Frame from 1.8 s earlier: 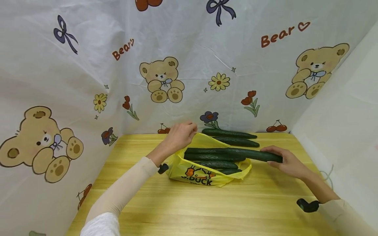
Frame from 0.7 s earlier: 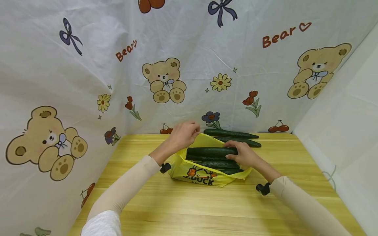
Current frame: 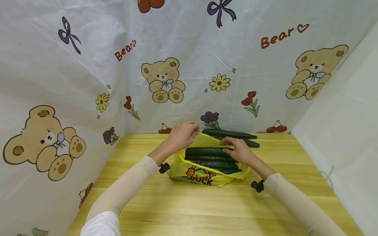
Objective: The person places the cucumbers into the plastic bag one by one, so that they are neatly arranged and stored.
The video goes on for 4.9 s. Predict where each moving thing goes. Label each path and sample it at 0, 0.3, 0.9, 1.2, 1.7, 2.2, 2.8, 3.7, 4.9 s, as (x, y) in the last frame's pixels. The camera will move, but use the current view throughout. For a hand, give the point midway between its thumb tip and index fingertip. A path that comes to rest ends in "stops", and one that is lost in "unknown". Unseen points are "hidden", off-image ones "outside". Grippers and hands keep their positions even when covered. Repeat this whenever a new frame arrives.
long dark green cucumber: (233, 141) (233, 141) (232, 141) (232, 141) (230, 141) (229, 142) (231, 140) (249, 136) (239, 149)
right hand: (224, 149) (228, 148) (249, 142) (251, 143) (248, 143) (246, 144) (252, 142) (278, 141) (265, 150)

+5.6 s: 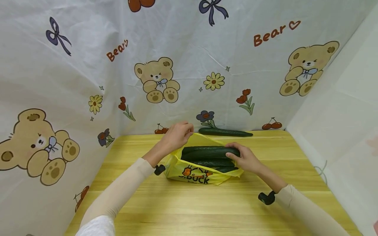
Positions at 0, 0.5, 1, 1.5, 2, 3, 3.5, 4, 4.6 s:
long dark green cucumber: (226, 132) (226, 132) (226, 132) (226, 132) (226, 132) (224, 132) (224, 133) (232, 132) (242, 133)
left hand: (195, 135) (195, 135) (196, 136) (194, 136) (190, 139) (184, 146) (186, 145) (187, 151) (185, 155)
right hand: (228, 151) (219, 153) (222, 153) (229, 147) (247, 137) (240, 134) (239, 135) (247, 134) (261, 136)

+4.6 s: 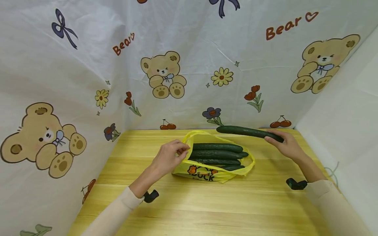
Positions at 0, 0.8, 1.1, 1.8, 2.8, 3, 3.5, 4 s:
yellow plastic bag with duck print: (211, 161) (211, 161) (211, 161) (209, 162) (210, 161) (210, 161) (213, 158) (216, 150)
long dark green cucumber: (250, 132) (244, 146) (232, 151) (211, 156) (214, 154) (214, 154) (214, 154) hidden
left hand: (191, 153) (191, 151) (190, 151) (190, 150) (190, 150) (190, 151) (187, 145) (183, 130)
right hand: (269, 135) (272, 148) (257, 150) (224, 154) (251, 149) (252, 155) (261, 142) (270, 121)

